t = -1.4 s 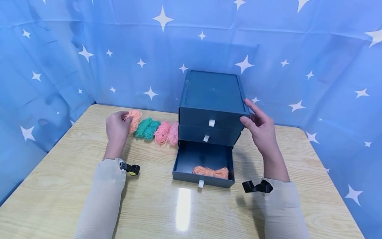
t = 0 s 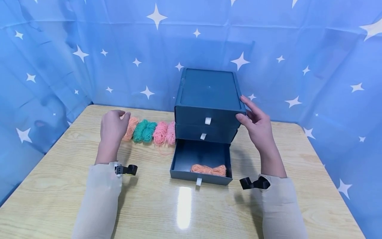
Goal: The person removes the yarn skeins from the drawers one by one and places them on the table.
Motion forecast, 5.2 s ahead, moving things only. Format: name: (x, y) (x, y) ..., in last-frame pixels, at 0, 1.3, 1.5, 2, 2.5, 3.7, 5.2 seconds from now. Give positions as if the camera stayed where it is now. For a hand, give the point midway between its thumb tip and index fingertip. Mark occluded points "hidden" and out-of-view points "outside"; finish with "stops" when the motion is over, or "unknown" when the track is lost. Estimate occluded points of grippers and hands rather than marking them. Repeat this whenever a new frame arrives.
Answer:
peach yarn skein: (209, 171) (209, 171) (209, 171) (209, 170) (211, 169) (198, 153) (119, 115)
left hand: (131, 113) (213, 161) (214, 164) (215, 168) (216, 169) (201, 152) (121, 114)

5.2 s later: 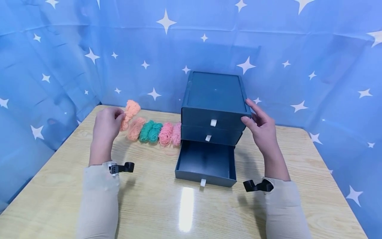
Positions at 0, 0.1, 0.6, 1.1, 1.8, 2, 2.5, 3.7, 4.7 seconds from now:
peach yarn skein: (128, 115) (126, 115) (124, 124) (129, 127) stops
left hand: (129, 114) (127, 115) (124, 123) (130, 126) (135, 113) (151, 116) (189, 155) (206, 188) (202, 182)

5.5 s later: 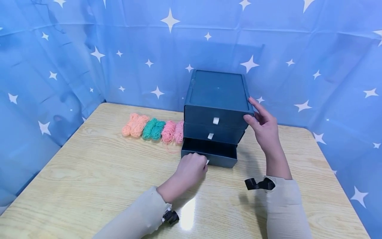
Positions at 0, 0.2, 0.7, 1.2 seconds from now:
left hand: (206, 167) (206, 164) (208, 156) unknown

